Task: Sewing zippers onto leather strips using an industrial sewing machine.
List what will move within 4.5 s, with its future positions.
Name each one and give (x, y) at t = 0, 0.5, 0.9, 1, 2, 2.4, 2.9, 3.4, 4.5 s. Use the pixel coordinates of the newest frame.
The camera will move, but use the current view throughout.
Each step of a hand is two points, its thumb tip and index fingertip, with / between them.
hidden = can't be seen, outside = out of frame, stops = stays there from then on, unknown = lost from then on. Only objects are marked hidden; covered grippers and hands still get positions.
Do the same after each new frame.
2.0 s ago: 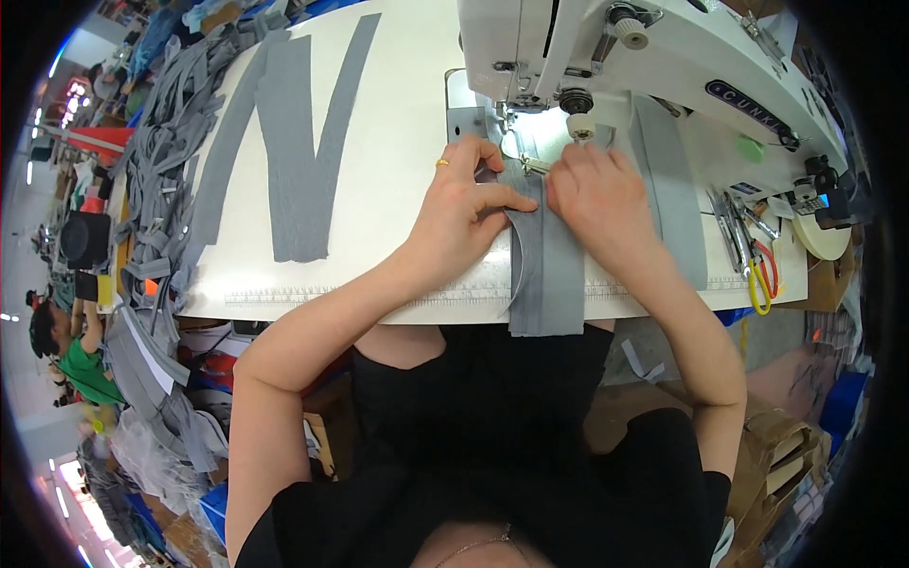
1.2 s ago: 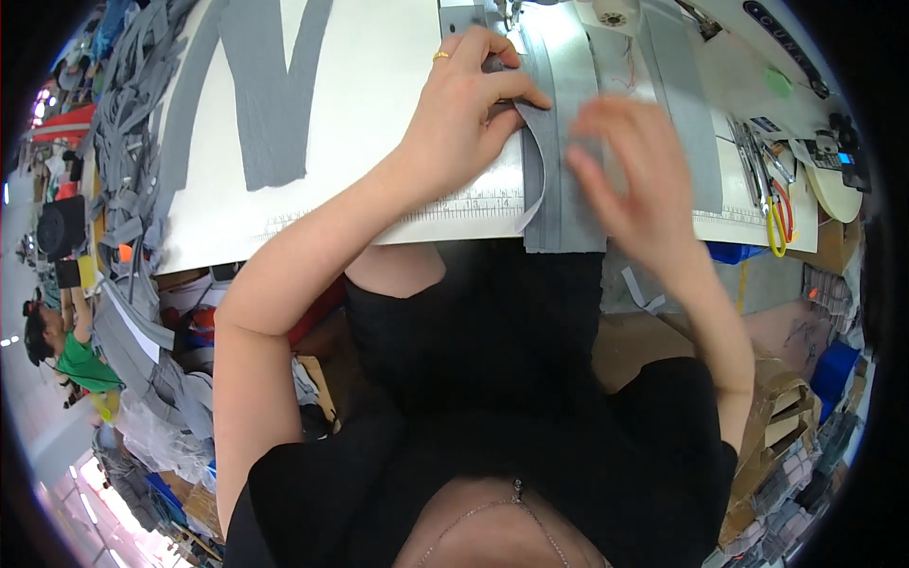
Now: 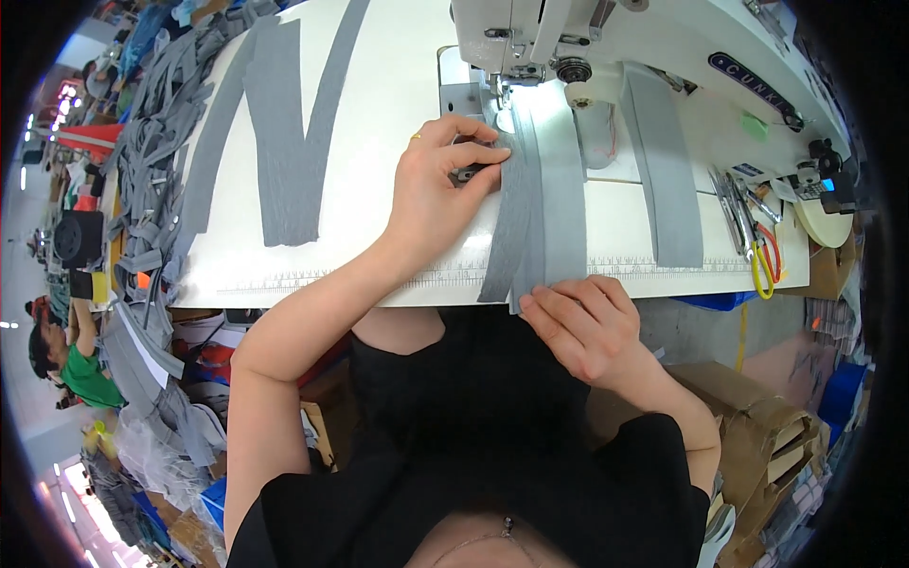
gray zipper and strip assembly: (544, 185) (541, 159) (538, 136) (541, 133) (537, 110) (537, 105) hidden hidden outside
wide gray leather strip: (666, 163) (666, 163) (666, 163) (666, 163) (666, 163) (666, 163) (666, 163) (668, 163) (521, 277)
left hand: (497, 175)/(505, 157) (486, 166)/(506, 143) (484, 170)/(508, 145) (487, 169)/(512, 145) (498, 166)/(506, 141) (501, 167)/(499, 156) (505, 165)/(498, 158) (505, 167)/(502, 159) (543, 210)/(529, 197)
right hand: (544, 318)/(536, 303) (539, 288)/(532, 272) (537, 258)/(526, 240) (541, 249)/(530, 232) (525, 192)/(531, 174) (531, 182)/(539, 167) (566, 178)/(569, 163) (682, 187)/(688, 185) (576, 185)/(566, 189)

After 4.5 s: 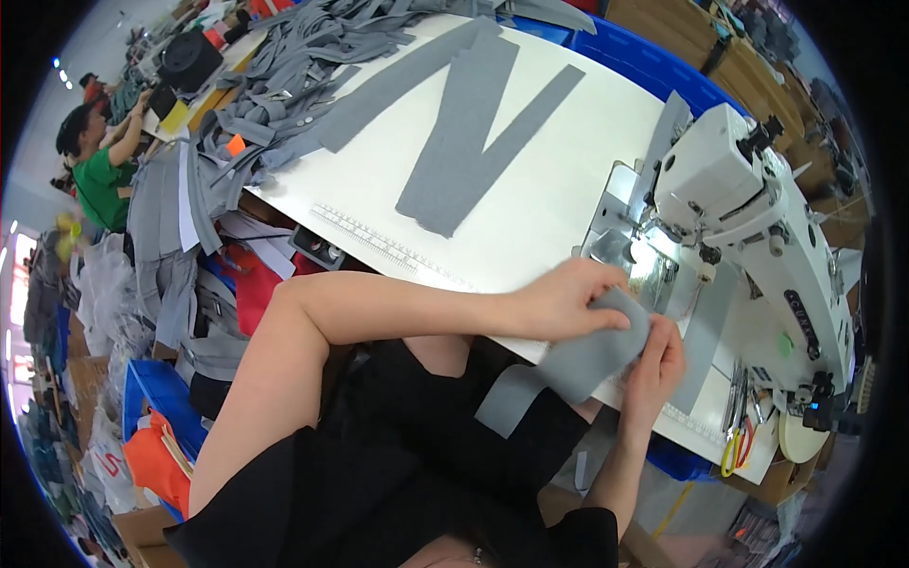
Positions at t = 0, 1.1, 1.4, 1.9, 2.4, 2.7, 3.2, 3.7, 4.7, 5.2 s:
wide gray leather strip: (575, 365) (583, 347) (554, 357) (503, 371) (551, 429) (639, 399) (589, 414) (584, 425) (602, 431) (606, 382)
gray zipper with metal pulls: hidden hidden (419, 68) (558, 255) (510, 343) (569, 418) (597, 392) (605, 383) (600, 387) (588, 357)
left hand: (621, 326)/(616, 311) (372, 47)/(359, 37) (427, 12)/(432, 21) (594, 126)/(643, 168) (598, 215)/(597, 275) (581, 433)/(602, 433) (593, 400)/(599, 383) (605, 386)/(609, 373) (626, 348)/(640, 330) (602, 311)/(603, 278)
right hand: (649, 321)/(637, 320) (626, 331)/(630, 325) (606, 357)/(597, 352) (520, 378)/(524, 370) (578, 447)/(582, 444) (643, 431)/(650, 426) (623, 417)/(626, 420) (628, 403)/(639, 381) (665, 359)/(678, 345) (636, 307)/(637, 312)

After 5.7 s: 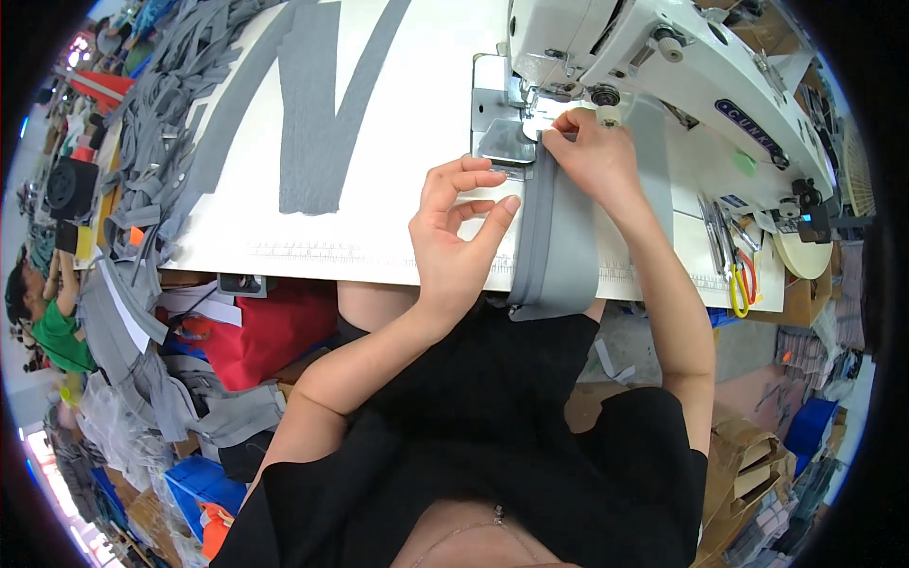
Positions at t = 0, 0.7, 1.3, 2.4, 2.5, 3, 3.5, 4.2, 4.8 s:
gray zipper and strip assembly: (503, 3) (503, 3) (507, 22) hidden hidden hidden hidden hidden hidden
wide gray leather strip: (572, 244) (574, 228) (577, 230) (578, 241) (582, 245) (580, 169) stops
gray zipper with metal pulls: (534, 239) (537, 230) (538, 234) (547, 236) (550, 237) (547, 165) stops
narrow gray fabric strip: (358, 92) (358, 92) (358, 92) (358, 92) (373, 54) (463, 143) (498, 246) (517, 269) (517, 295)
left hand: (513, 205)/(500, 178) (492, 123)/(490, 91) (491, 70)/(505, 49) (436, 83)/(430, 69) (385, 71)/(374, 61) (473, 127)/(449, 119) (491, 143)/(488, 142) (516, 191)/(514, 187) (532, 186)/(528, 184)
right hand: (545, 141)/(558, 142) (548, 115)/(559, 123) (544, 124)/(560, 129) (555, 125)/(576, 121) (564, 124)/(584, 126) (503, 204)/(517, 166) (525, 367)/(552, 343) (524, 221)/(544, 207) (530, 200)/(527, 202)

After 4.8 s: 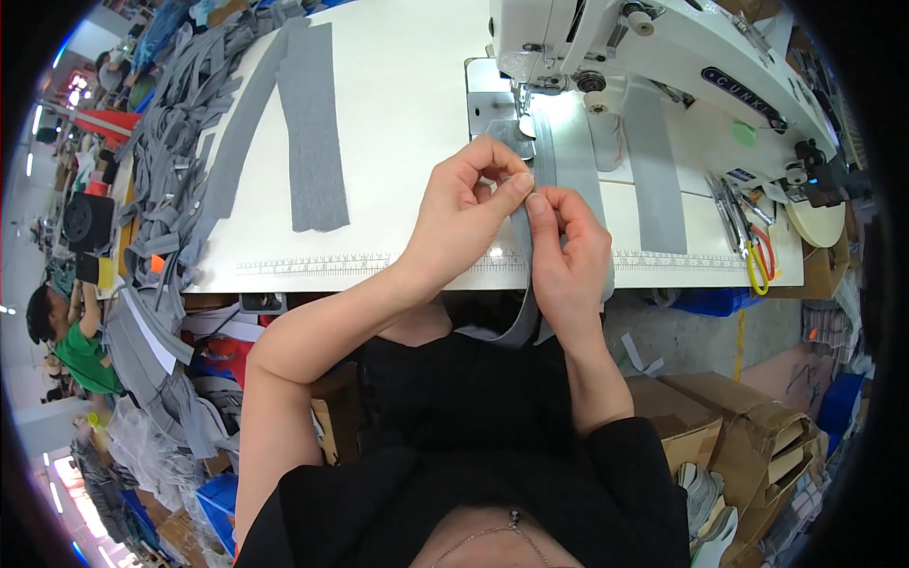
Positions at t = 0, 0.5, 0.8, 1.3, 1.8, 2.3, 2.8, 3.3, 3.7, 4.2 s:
narrow gray fabric strip: (528, 291) (517, 245) (527, 242) (524, 247) (537, 246) (532, 233) (527, 225) stops
left hand: (533, 182)/(529, 181) (501, 127)/(494, 121) (515, 180)/(518, 153) (506, 172)/(522, 144) (512, 188)/(521, 153) (503, 163)/(514, 133) (510, 125)/(498, 130) (511, 117)/(499, 125) (503, 122)/(492, 118) (513, 153)/(511, 141)
right hand: (533, 197)/(531, 199) (524, 194)/(527, 186) (539, 182)/(553, 171) (526, 166)/(544, 166) (538, 160)/(557, 160) (562, 164)/(553, 136) (553, 182)/(534, 154) (554, 185)/(532, 151) (554, 185)/(532, 148) (552, 179)/(537, 146)

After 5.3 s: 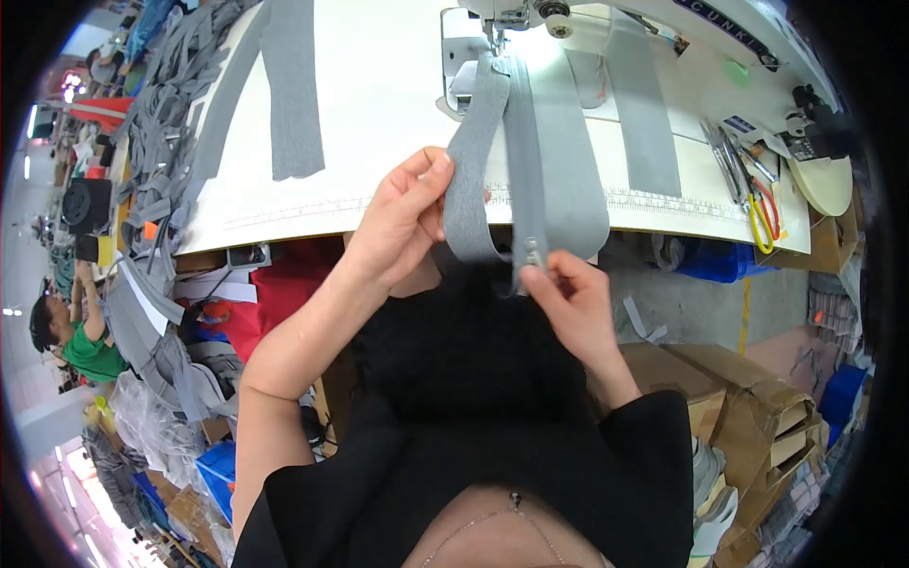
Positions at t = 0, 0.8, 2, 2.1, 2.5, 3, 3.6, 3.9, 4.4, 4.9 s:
wide gray leather strip: (574, 192) (535, 232) (561, 226) (563, 236) (567, 243) (560, 262) (561, 268) (560, 261) (560, 246) (558, 228)
gray zipper with metal pulls: (527, 192) (554, 228) (519, 229) (523, 233) (531, 237) (524, 253) (524, 261) (524, 253) (523, 244) (521, 232)
narrow gray fabric strip: (466, 177) (489, 218) (469, 204) (472, 207) (483, 229) (487, 259) (488, 269) (486, 260) (488, 202) (488, 194)
left hand: (438, 155)/(461, 165) (497, 277)/(506, 269) (509, 269)/(503, 267) (522, 265)/(520, 259) (530, 294)/(522, 291) (531, 320)/(524, 303) (528, 321)/(523, 305) (529, 314)/(516, 305) (498, 234)/(506, 233) (494, 283)/(495, 275)
right hand: (523, 273)/(525, 283) (561, 274)/(557, 301) (520, 298)/(526, 314) (520, 310)/(526, 326) (529, 329)/(534, 351) (510, 387)/(546, 357) (523, 391)/(512, 374) (526, 392)/(514, 372) (520, 397)/(511, 381) (519, 398)/(510, 382)

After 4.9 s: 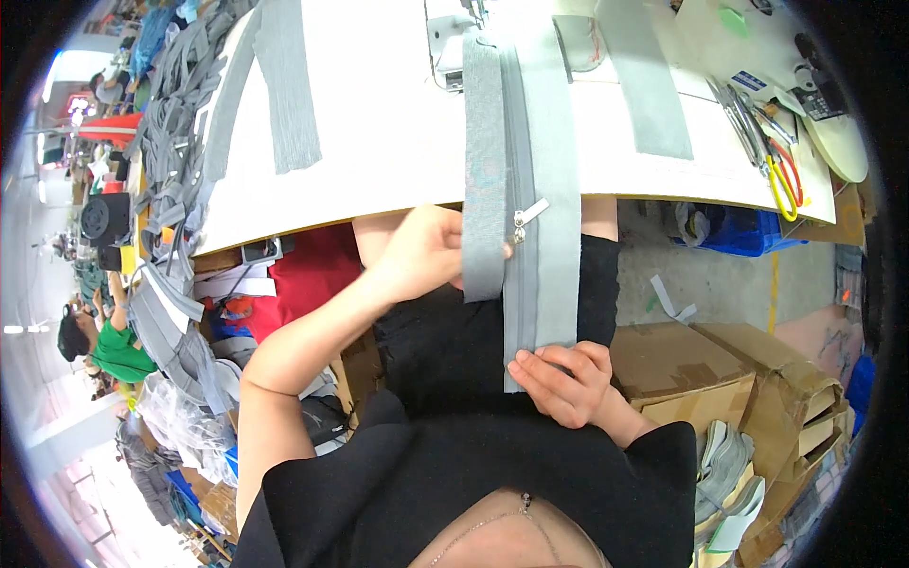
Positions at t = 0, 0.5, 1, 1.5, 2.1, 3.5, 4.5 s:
wide gray leather strip: (557, 199) (554, 192) (555, 181) (561, 172) (552, 140) (536, 75) (551, 117)
gray zipper with metal pulls: (521, 206) (515, 199) (519, 190) (526, 180) (518, 148) (510, 79) (517, 81)
narrow gray fabric strip: (484, 170) (477, 148) (494, 143) (490, 144) (489, 137) (496, 96) (511, 121)
left hand: (498, 261)/(500, 253) (458, 109)/(471, 67) (478, 93)/(490, 76) (468, 85)/(486, 59) (473, 84)/(487, 59) (475, 85)/(491, 59) (484, 112)/(510, 94)
right hand: (530, 380)/(519, 364) (526, 377)/(514, 361) (523, 369)/(511, 358) (522, 359)/(508, 350) (516, 321)/(502, 306) (506, 230)/(492, 196) (533, 72)/(542, 60)

